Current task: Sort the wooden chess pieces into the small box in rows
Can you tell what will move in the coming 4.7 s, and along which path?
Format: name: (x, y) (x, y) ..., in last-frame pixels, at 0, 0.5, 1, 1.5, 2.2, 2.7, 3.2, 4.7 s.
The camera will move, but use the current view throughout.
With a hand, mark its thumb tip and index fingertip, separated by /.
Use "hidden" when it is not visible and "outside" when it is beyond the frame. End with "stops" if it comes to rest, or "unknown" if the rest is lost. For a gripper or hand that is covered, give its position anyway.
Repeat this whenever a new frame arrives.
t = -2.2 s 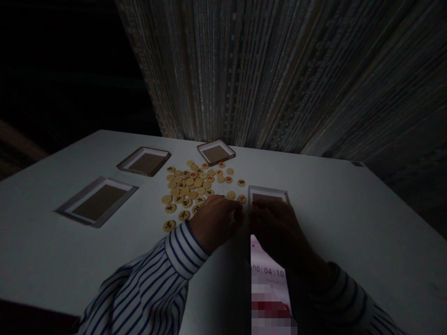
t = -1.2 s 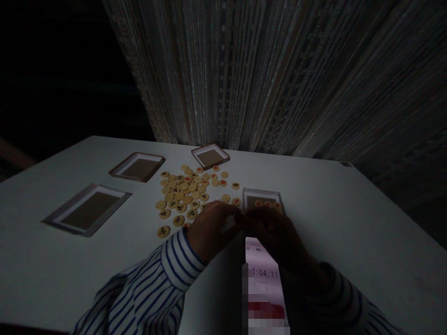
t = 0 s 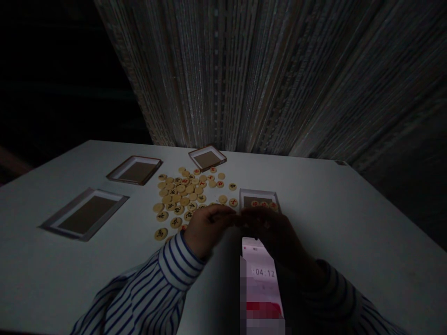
round wooden chess piece with red character: (237, 213) (236, 211) (242, 210) (256, 199) (252, 203) (250, 202) (253, 196) (246, 201)
left hand: (237, 218)/(236, 215) (237, 210)/(231, 206) (244, 211)/(240, 206) (258, 196)/(254, 195) (256, 200)/(249, 199) (250, 199)/(248, 198) (236, 199)/(240, 196) (233, 199)/(238, 196)
right hand: (245, 217)/(237, 216) (245, 217)/(239, 210) (249, 219)/(239, 207) (261, 207)/(252, 195) (255, 208)/(250, 199) (251, 206)/(247, 197) (254, 200)/(251, 194) (250, 200)/(247, 203)

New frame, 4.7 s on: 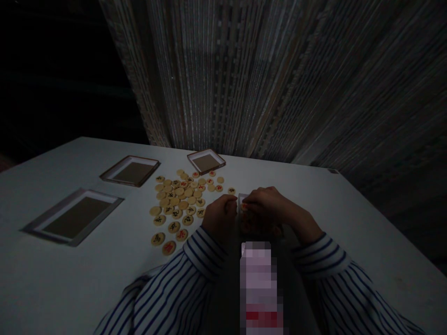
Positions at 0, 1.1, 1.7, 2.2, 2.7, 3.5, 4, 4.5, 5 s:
left hand: (233, 203)/(237, 201) (233, 203)/(237, 200) (233, 203)/(237, 201) (233, 203)/(237, 200) (234, 203)/(237, 201) (234, 203)/(236, 201) (232, 201)/(235, 199) (230, 195)/(230, 194) (227, 201)/(226, 201)
right hand: (249, 205)/(245, 208) (251, 206)/(243, 208) (248, 206)/(243, 209) (249, 206)/(243, 209) (249, 208)/(245, 210) (250, 208)/(243, 210) (250, 202)/(246, 203) (259, 193)/(253, 189) (273, 196)/(267, 191)

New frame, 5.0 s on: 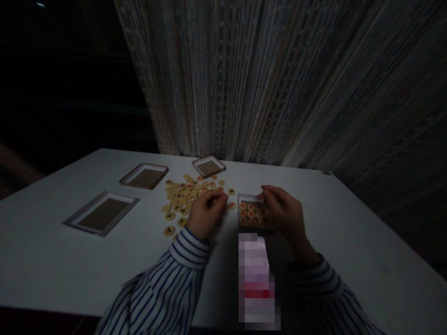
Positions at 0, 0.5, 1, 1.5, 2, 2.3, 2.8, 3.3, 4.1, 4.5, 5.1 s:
round wooden chess piece with red character: (179, 238) (179, 238) (179, 238) (179, 238) (178, 237) (176, 237) (176, 234) (184, 230) (213, 210) (230, 209) (244, 204)
left hand: (227, 197)/(226, 198) (194, 197)/(194, 195) (169, 222)/(171, 220) (177, 244)/(180, 233) (177, 242)/(181, 233) (177, 240)/(180, 232) (178, 238)/(179, 229) (186, 233)/(189, 225) (214, 214)/(208, 208) (235, 216)/(225, 206) (243, 203)/(236, 199)
right hand: (265, 192)/(260, 189) (274, 190)/(269, 185) (244, 210)/(240, 206) (218, 224)/(213, 224) (216, 232)/(209, 231) (217, 231)/(211, 230) (219, 229)/(213, 231) (220, 227)/(214, 230) (231, 217)/(225, 216) (231, 221)/(228, 211) (245, 211)/(242, 204)

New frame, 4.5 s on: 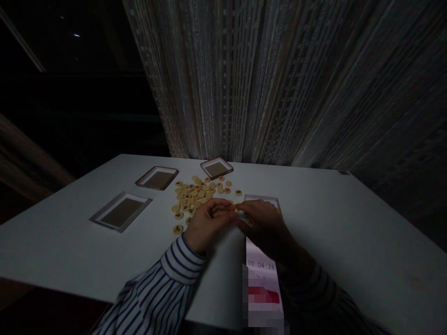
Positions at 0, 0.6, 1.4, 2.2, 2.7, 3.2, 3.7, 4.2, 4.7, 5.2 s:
round wooden chess piece with red character: (235, 209) (248, 204) (252, 202) (252, 195) (250, 199) (249, 200) hidden hidden hidden hidden
left hand: (240, 216)/(230, 206) (247, 203)/(241, 199) (249, 200)/(245, 198) (239, 203)/(243, 201) stops
right hand: (235, 221)/(233, 211) (249, 212)/(247, 204) (254, 206)/(251, 200) (253, 199)/(251, 194) (250, 200)/(250, 199) (252, 200)/(253, 202) stops

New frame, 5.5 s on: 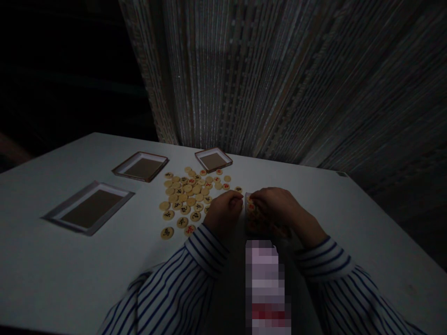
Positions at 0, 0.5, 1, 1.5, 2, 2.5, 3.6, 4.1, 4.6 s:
round wooden chess piece with red character: hidden (239, 206) (239, 206) (237, 205) (238, 206) (238, 201) (243, 197) (253, 206) (260, 210)
left hand: (239, 202)/(243, 201) (233, 193)/(235, 191) (228, 187)/(229, 187) (227, 196)/(231, 188) (228, 199)/(230, 189) (227, 195)/(230, 188) (243, 196)/(238, 191) (253, 207)/(247, 200) (265, 211)/(257, 206)
right hand: (256, 199)/(252, 200) (259, 188)/(255, 185) (252, 193)/(250, 190) (239, 209)/(238, 202) (240, 207)/(238, 204) (240, 204)/(237, 196) (241, 204)/(241, 194) (252, 214)/(249, 203) (255, 216)/(252, 209)

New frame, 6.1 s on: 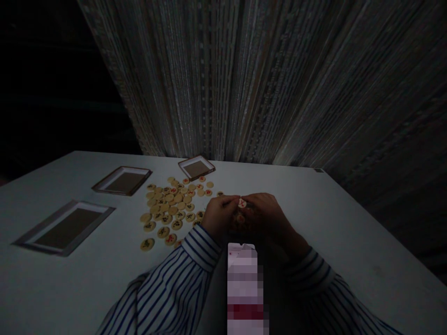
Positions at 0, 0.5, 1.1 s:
left hand: (239, 200)/(244, 199) (226, 199)/(230, 197) (224, 200)/(227, 198)

